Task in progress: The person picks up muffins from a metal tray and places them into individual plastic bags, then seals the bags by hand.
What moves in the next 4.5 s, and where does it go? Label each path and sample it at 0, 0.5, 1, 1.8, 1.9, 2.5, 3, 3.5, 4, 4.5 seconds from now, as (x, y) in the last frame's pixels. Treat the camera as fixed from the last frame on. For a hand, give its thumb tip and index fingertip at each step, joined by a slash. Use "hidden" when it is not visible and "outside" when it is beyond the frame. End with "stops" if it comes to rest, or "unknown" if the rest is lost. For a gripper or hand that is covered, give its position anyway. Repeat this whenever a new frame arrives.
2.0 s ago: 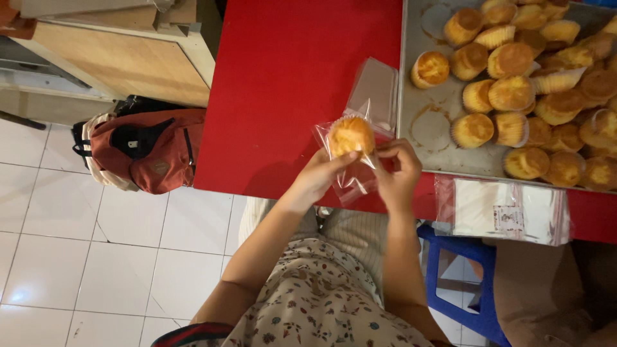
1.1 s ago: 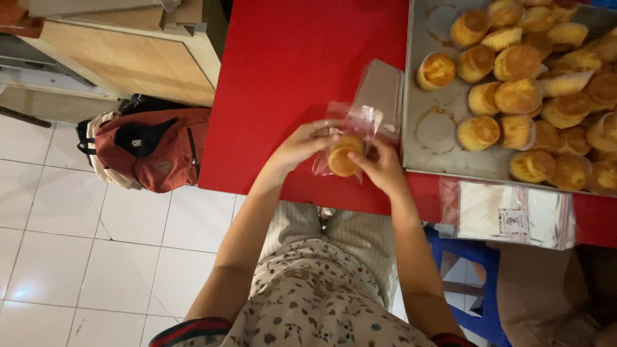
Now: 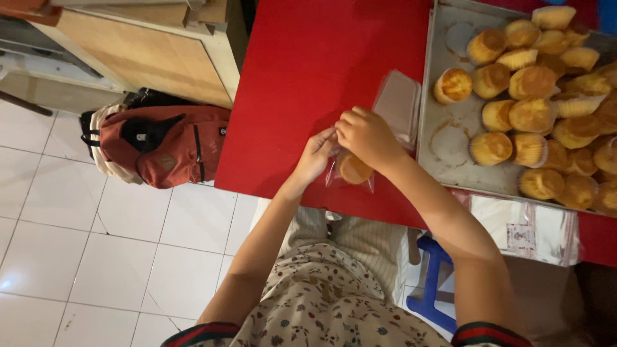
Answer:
muffin in a clear plastic bag: (354, 169) (352, 169) (350, 169) (349, 154) (345, 154) (350, 159) (345, 155) (341, 154) (334, 162) (334, 162)
left hand: (338, 142)/(349, 132) (337, 141)/(353, 133) (337, 143)/(346, 136) (325, 133)/(340, 125) (324, 131)/(338, 122) (338, 142)/(348, 126) (337, 137)/(344, 125) (333, 135)/(340, 130) (324, 146)/(329, 138) (318, 146)/(323, 146)
right hand: (337, 135)/(342, 135) (414, 91)/(413, 92) (339, 137)/(339, 132) (459, 97)/(459, 99) (486, 101)/(482, 106) (362, 146)/(366, 140) (368, 146)/(370, 139) (367, 146)/(371, 138) (358, 153)/(357, 145) (364, 158)/(358, 155)

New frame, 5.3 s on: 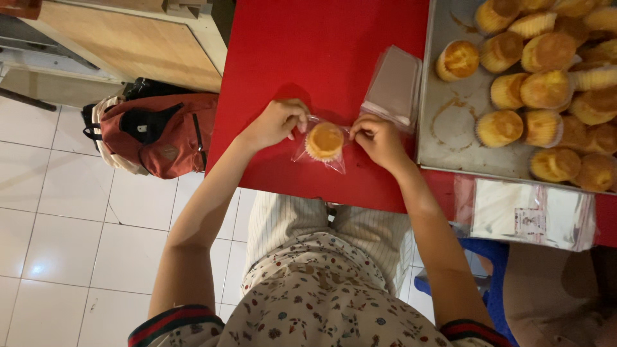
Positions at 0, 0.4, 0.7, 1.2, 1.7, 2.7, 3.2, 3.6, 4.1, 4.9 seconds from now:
muffin in a clear plastic bag: (325, 141) (324, 140) (325, 140) (331, 153) (320, 121) (331, 1) outside stops
clear plastic bag: hidden hidden hidden hidden hidden (398, 85) (385, 89) (389, 91) (379, 126) (445, 157)
left hand: (297, 125)/(305, 133) (308, 137)/(303, 137) (313, 146)/(310, 124) (329, 171)/(327, 148) (329, 153)/(331, 119) (338, 23)/outside (344, 20)/outside (342, 121)/(358, 116) (345, 124)/(358, 115) (363, 119)/(335, 70)
right hand: (355, 141)/(352, 141) (350, 149)/(347, 140) (353, 144)/(348, 135) (378, 130)/(403, 94) (459, 175)/(473, 173) (462, 161)/(461, 144) (374, 120)/(380, 110) (380, 124)/(381, 120) (402, 127)/(403, 128) (451, 159)/(453, 160)

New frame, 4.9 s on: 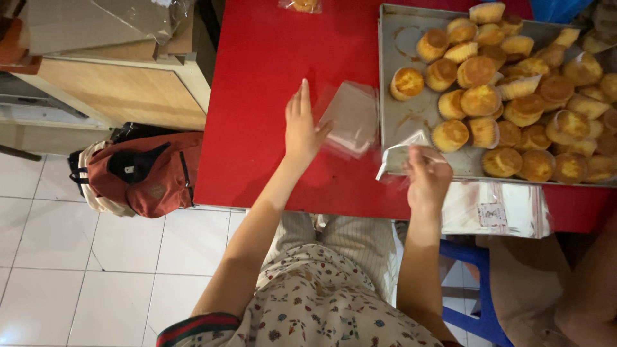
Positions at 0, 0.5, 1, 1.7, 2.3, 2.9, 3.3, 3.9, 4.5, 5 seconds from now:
golden muffin: (407, 83) (407, 83) (407, 83) (407, 83) (407, 83) (408, 88) (355, 176) (347, 176) (337, 177) (334, 176)
clear plastic bag: (405, 154) (333, 156) (327, 150) (327, 161) (316, 168) (302, 166) (308, 162) (310, 161) (317, 159) (323, 166)
left hand: (334, 130)/(305, 91) (336, 173)/(334, 170) (328, 170)/(323, 173) (327, 183)/(315, 148) (300, 157)/(300, 157) (283, 154)/(288, 156) (290, 150)/(293, 150) (298, 160)/(295, 157) (331, 180)/(306, 155) (342, 183)/(321, 151)
right hand: (410, 155)/(413, 157) (363, 171)/(372, 168) (353, 178)/(352, 166) (321, 197)/(316, 171) (341, 234)/(329, 205) (391, 103)/(416, 67) (342, 201)/(378, 147) (330, 203)/(379, 152) (339, 203)/(401, 159) (346, 191)/(368, 152)

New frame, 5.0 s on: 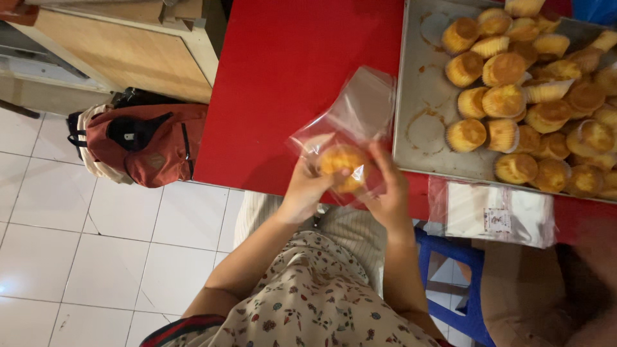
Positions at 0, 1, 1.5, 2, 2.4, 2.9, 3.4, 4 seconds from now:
golden muffin: (342, 168) (352, 153) (341, 162) (336, 180) (333, 168) (332, 172) (335, 174) (337, 173)
clear plastic bag: (333, 157) (350, 167) (338, 172) (337, 173) (334, 165) (334, 172) (334, 174) (339, 167)
left hand: (351, 177)/(331, 140) (356, 177)/(353, 164) (341, 163)/(309, 137) (329, 168)/(335, 148) (321, 155)/(324, 142) (326, 152)/(332, 144) (328, 151)/(336, 142) (326, 149)/(335, 140)
right hand: (354, 186)/(382, 147) (353, 175)/(374, 151) (353, 196)/(355, 148) (335, 186)/(346, 169) (351, 155)/(355, 147) (330, 145)/(330, 144) (337, 141)/(336, 140) (428, 140)/(426, 139)

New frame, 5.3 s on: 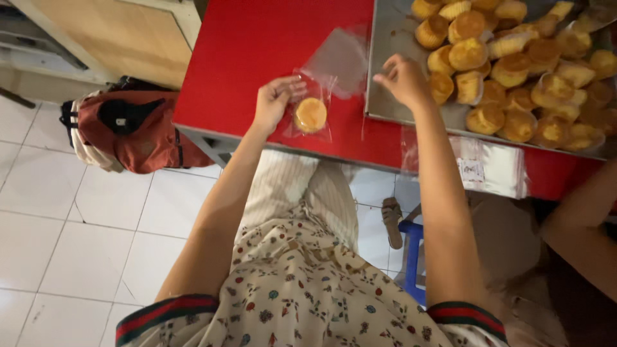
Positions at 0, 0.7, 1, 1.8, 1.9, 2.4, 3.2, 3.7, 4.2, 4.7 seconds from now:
golden muffin: (310, 115) (305, 103) (305, 81) (303, 89) (303, 89) (305, 85) (306, 84) (306, 85) (304, 90) (301, 66)
clear plastic bag: (312, 108) (306, 96) (304, 74) (302, 86) (302, 86) (304, 85) (305, 86) (305, 86) (303, 90) (303, 65)
left hand: (294, 93)/(303, 81) (288, 80)/(293, 72) (288, 53)/(295, 47) (291, 69)/(296, 60) (290, 68)/(295, 59) (293, 67)/(298, 59) (283, 76)/(291, 76) (290, 87)/(290, 80) (311, 84)/(302, 82) (299, 94)/(310, 65)
right hand: (372, 84)/(384, 75) (320, 91)/(328, 81) (331, 73)/(333, 64) (327, 79)/(330, 73) (327, 78)/(330, 72) (329, 79)/(328, 76) (328, 80)/(327, 84) (336, 85)/(326, 81) (339, 90)/(326, 85) (319, 75)/(328, 53)

